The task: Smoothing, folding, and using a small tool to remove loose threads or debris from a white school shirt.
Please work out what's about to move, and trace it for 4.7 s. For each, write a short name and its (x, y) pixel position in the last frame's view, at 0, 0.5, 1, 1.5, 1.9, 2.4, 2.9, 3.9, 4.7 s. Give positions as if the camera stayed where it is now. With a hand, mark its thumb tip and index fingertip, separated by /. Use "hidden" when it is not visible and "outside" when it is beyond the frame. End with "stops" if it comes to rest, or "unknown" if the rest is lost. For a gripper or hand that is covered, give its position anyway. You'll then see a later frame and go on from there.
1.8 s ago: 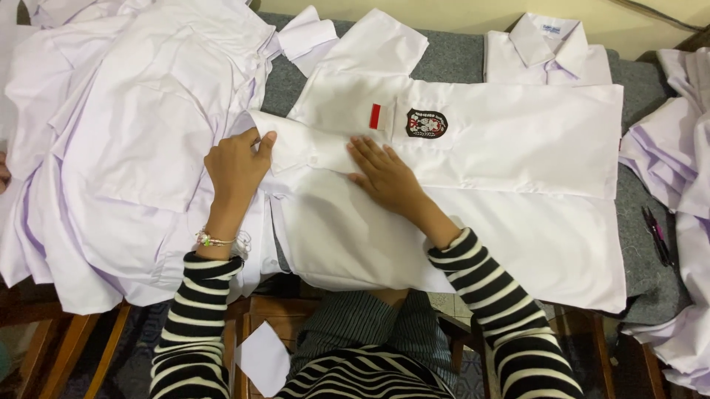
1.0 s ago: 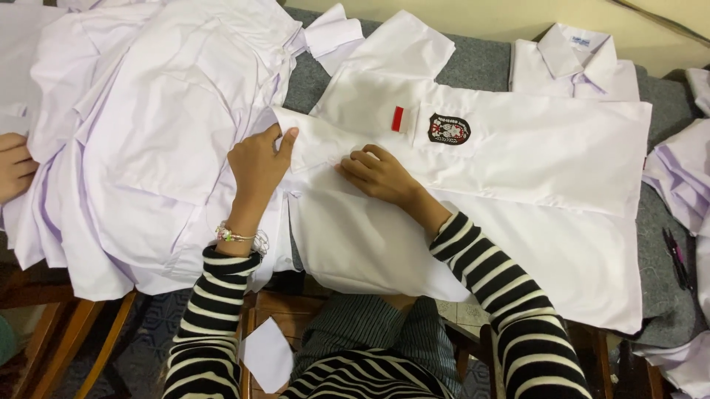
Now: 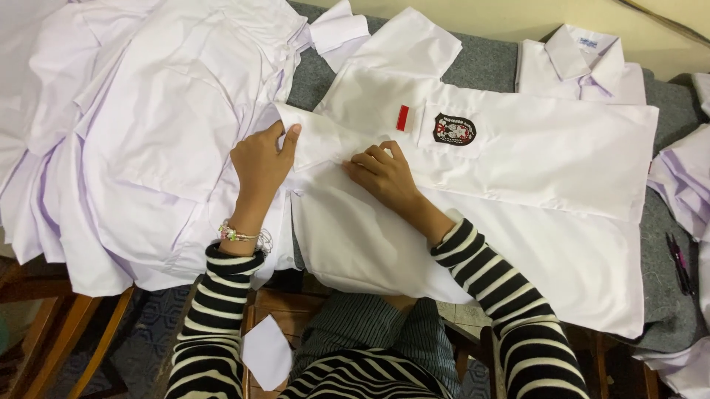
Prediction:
black and pink thread snips: (679, 263) (679, 263) (679, 263) (679, 263) (679, 263) (679, 263) (679, 263) (434, 205) (378, 161)
left hand: (298, 128)/(285, 138) (297, 127)/(285, 139) (298, 127)/(286, 139) (295, 124)/(275, 111) (341, 165)/(344, 164) (370, 175)/(372, 173) (524, 306)/(534, 267) (374, 202)/(377, 201) (350, 168)/(349, 166)
right hand: (347, 167)/(349, 166) (351, 192)/(353, 186) (349, 168)/(351, 166) (355, 159)/(358, 156) (357, 161)/(360, 159) (381, 208)/(381, 191) (615, 256)/(615, 236) (439, 217)/(431, 195) (378, 170)/(381, 152)

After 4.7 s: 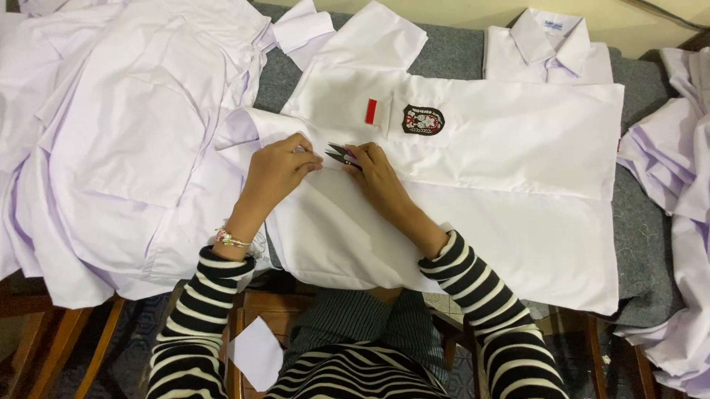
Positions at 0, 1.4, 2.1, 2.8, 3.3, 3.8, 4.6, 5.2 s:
black and pink thread snips: (345, 156) (332, 165) (333, 165) (341, 158) (355, 161) (352, 163) (356, 161) (517, 210)
left hand: (316, 165)/(316, 164) (305, 150)/(310, 159) (300, 153)/(309, 161) (311, 151)/(309, 159) (317, 150)/(320, 162) (327, 160)/(324, 165) (330, 166)/(332, 166) (402, 238)/(422, 211)
right hand: (345, 166)/(348, 148) (339, 169)/(336, 160) (340, 169)/(336, 160) (343, 165)/(343, 150) (334, 169)/(336, 165) (327, 171)/(333, 171) (333, 170)/(340, 175) (499, 214)/(501, 217)

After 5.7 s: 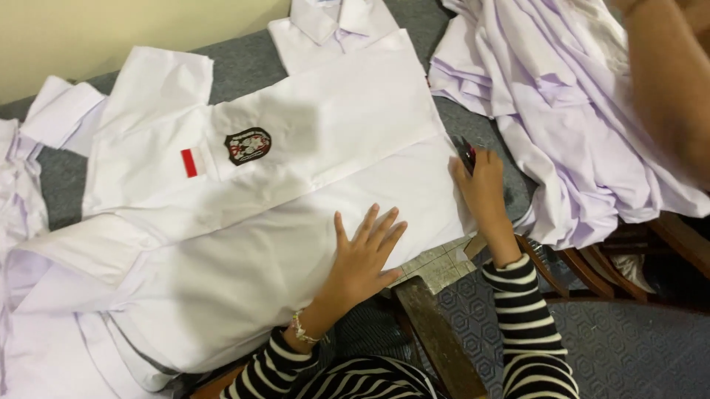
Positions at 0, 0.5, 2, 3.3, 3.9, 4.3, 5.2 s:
left hand: (398, 270)/(404, 224) (401, 256)/(424, 221) (306, 274)/(314, 251) (142, 359)/(157, 357) (133, 322)/(122, 334) (130, 324)/(132, 339) (173, 293)/(177, 273)
right hand: (457, 159)/(472, 154) (466, 155)/(481, 136) (385, 196)/(374, 171) (219, 308)/(197, 279) (198, 325)/(174, 293) (204, 323)/(183, 289) (269, 264)/(249, 249)

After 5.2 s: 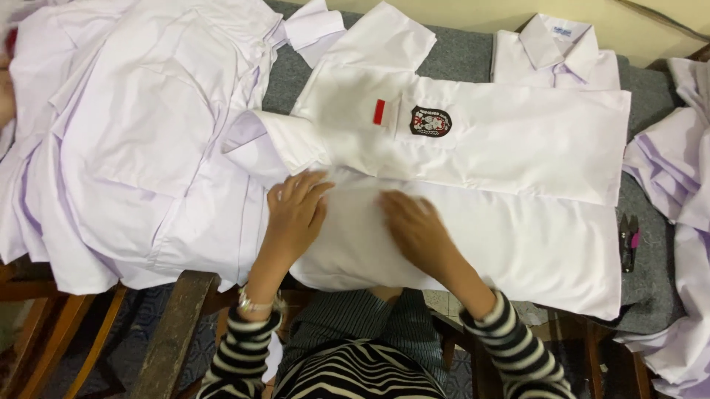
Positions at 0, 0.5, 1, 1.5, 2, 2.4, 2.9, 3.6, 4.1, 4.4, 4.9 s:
left hand: (320, 201)/(331, 188) (320, 196)/(324, 174) (321, 195)/(325, 174) (321, 194)/(325, 174) (319, 192)/(325, 170) (322, 195)/(326, 174) (321, 197)/(329, 177) (416, 229)/(422, 204) (415, 230)/(423, 203) (414, 231)/(424, 201) (439, 238)/(448, 211)
right hand: (387, 225)/(380, 204) (351, 215)/(339, 187) (371, 279)/(359, 241) (351, 223)/(338, 197) (342, 302)/(326, 256) (357, 252)/(355, 216) (460, 226)/(471, 199) (476, 230)/(480, 201) (548, 235)/(553, 217) (596, 252)/(604, 235) (537, 270)/(533, 246)

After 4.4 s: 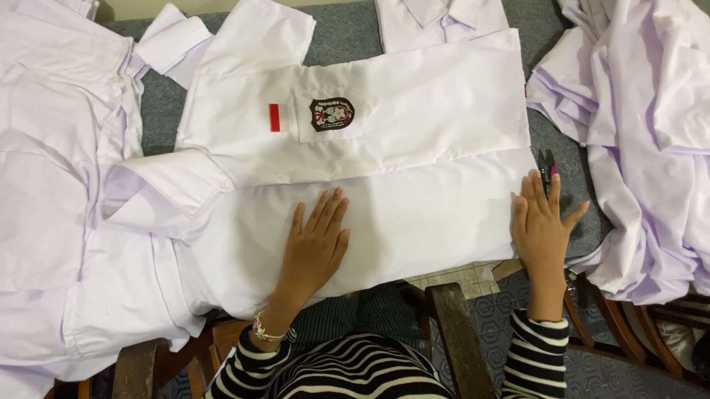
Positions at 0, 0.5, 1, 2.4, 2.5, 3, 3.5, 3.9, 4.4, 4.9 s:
black and pink thread snips: (548, 172) (548, 172) (548, 172) (550, 176) (549, 175) (556, 173) (558, 157) (553, 165) (547, 177) (547, 177)
left hand: (345, 231)/(346, 198) (371, 231)/(373, 200) (373, 232)/(374, 201) (375, 232)/(375, 203) (375, 232)/(375, 203) (376, 231)/(376, 202) (374, 232)/(376, 203) (375, 231)/(376, 202) (371, 232)/(372, 202) (365, 241)/(368, 210)
right hand: (520, 198)/(525, 177) (473, 230)/(465, 207) (473, 240)/(474, 227) (534, 180)/(547, 181) (530, 181)/(543, 181) (575, 152)/(565, 167) (540, 145)/(545, 150) (549, 140)/(561, 125) (381, 224)/(376, 193) (462, 184)/(460, 160)

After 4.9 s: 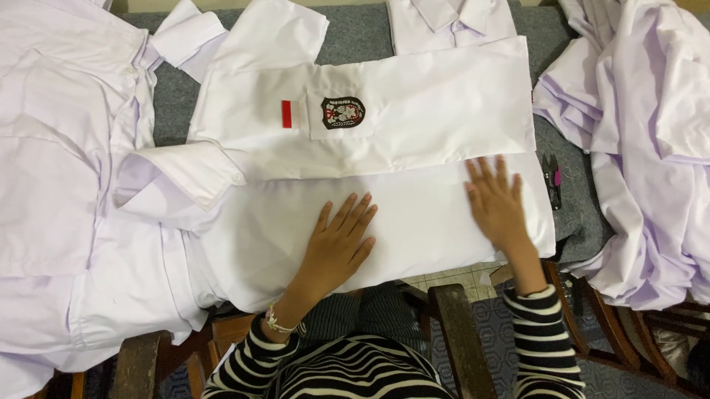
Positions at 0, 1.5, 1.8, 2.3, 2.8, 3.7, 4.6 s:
left hand: (372, 238)/(376, 207) (307, 116)/(291, 89) (307, 117)/(291, 89) (307, 117)/(290, 88) (305, 117)/(290, 88) (322, 97)/(320, 71) (293, 99)/(273, 67)
right hand: (467, 185)/(466, 161) (468, 88)/(473, 69) (493, 81)/(515, 63) (326, 121)/(321, 98) (427, 103)/(428, 77) (347, 93)/(342, 72) (437, 83)/(445, 56)

